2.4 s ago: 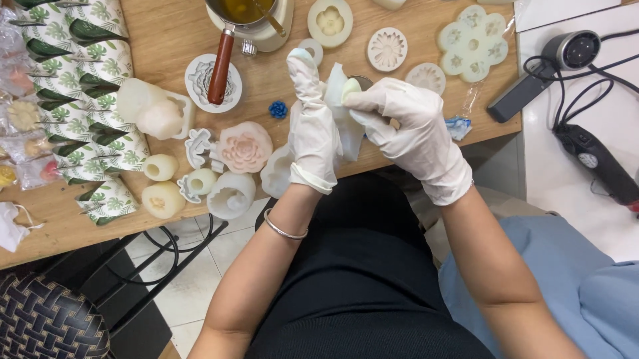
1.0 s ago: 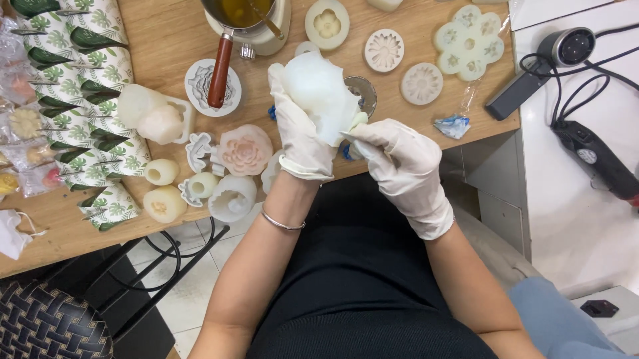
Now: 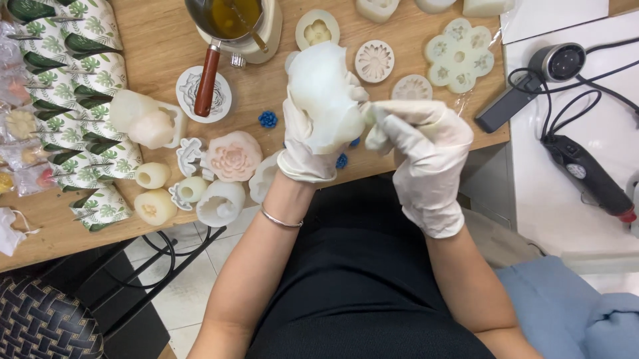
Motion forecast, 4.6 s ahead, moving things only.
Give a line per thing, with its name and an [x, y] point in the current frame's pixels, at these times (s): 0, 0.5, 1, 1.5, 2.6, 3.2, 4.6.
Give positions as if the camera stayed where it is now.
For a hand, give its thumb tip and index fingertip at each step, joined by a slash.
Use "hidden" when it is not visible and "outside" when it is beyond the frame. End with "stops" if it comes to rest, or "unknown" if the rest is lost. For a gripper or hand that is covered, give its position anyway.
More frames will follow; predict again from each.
white silicone figure mold: [324, 95] [322, 92] [328, 92] [311, 98] [308, 117] [325, 123] [351, 113]
small white plastic scraper: [367, 110] [374, 109] [360, 120] [322, 146] hidden [392, 101] hidden
left hand: [292, 68]/[333, 58] [290, 54]/[334, 44] [353, 91]/[324, 55] [288, 62]/[312, 61] [320, 83]/[325, 95] [305, 59]/[357, 106] [288, 74]/[330, 70]
right hand: [387, 116]/[377, 107] [386, 112]/[384, 106] [372, 125]/[372, 116] [330, 159]/[329, 148] [364, 164]/[369, 156] [395, 107]/[401, 102] [402, 104]/[369, 88]

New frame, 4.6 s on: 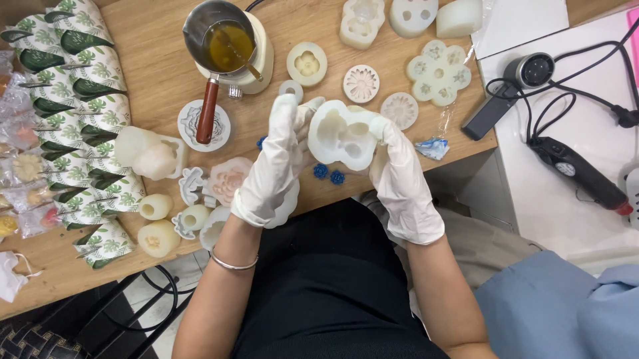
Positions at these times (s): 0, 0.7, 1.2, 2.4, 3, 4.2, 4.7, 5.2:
white silicone figure mold: [342, 136] [333, 126] [293, 97] hidden hidden hidden hidden hidden
cream scalloped silicone mold: [361, 22] [361, 22] [361, 22] [361, 22] [361, 22] [361, 22] [361, 22] outside
left hand: [286, 106]/[320, 100] [304, 131]/[318, 89] [315, 150]/[272, 58] unknown
right hand: [387, 124]/[356, 113] [336, 134]/[345, 83] [303, 97]/[309, 57] unknown

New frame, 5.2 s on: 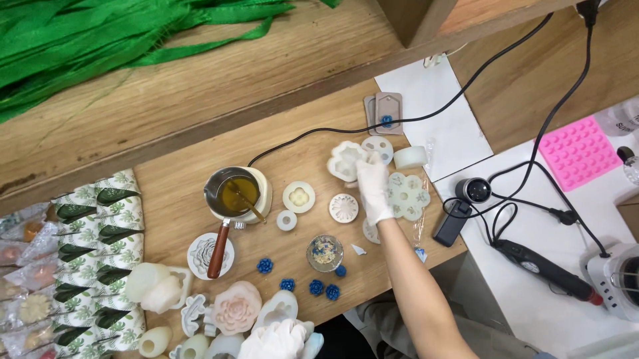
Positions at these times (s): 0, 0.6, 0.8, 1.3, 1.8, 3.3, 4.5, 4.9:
cream scalloped silicone mold: [346, 162] [375, 256] [370, 272] [364, 287] [367, 312] [370, 303] [366, 283] [361, 284]
small white plastic scraper: [357, 249] [357, 249] [357, 249] [357, 249] [357, 249] [357, 249] [362, 283] [353, 288]
right hand: [358, 162]/[358, 156] [390, 241]/[389, 229] [383, 258]/[381, 245] [366, 265]/[367, 249] [394, 302]/[387, 268] [416, 270]/[412, 264] [374, 272]/[371, 268] [370, 271]/[368, 269]

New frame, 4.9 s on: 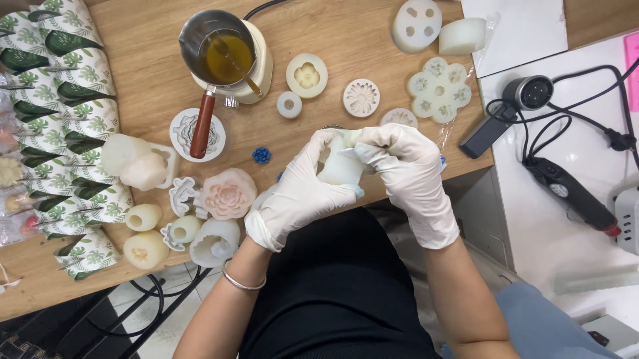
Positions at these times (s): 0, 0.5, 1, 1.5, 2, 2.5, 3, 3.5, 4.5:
cream scalloped silicone mold: [341, 163] [335, 164] [326, 147] [327, 145] [325, 144] [331, 148] [332, 146] [330, 148] [325, 148]
small white plastic scraper: [347, 152] [345, 162] [340, 141] [342, 147] [342, 141] [342, 135] hidden hidden hidden
left hand: [358, 192]/[347, 139] [354, 196]/[350, 147] [352, 175]/[330, 125] [349, 173]/[332, 124] [350, 172]/[331, 129] [361, 178]/[325, 137] [357, 173]/[326, 142] [350, 174]/[324, 142] [348, 168]/[317, 144]
right hand: [364, 143]/[362, 139] [357, 161]/[356, 154] [351, 142]/[354, 134] [354, 146]/[355, 141] [349, 157]/[347, 150] [351, 135]/[346, 130] [349, 136]/[349, 130] [350, 153]/[346, 142] [351, 144]/[345, 140]

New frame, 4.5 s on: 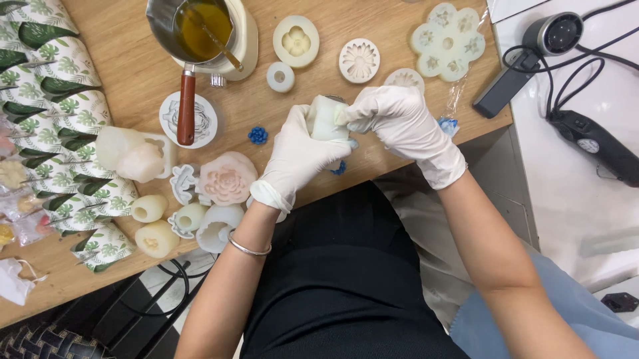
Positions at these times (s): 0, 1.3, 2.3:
cream scalloped silicone mold: [327, 119] [301, 120] [297, 130]
left hand: [352, 142]/[320, 114] [330, 140]/[279, 105] [330, 149]/[283, 112]
right hand: [356, 115]/[349, 112] [373, 121]/[365, 111] [379, 121]/[376, 103]

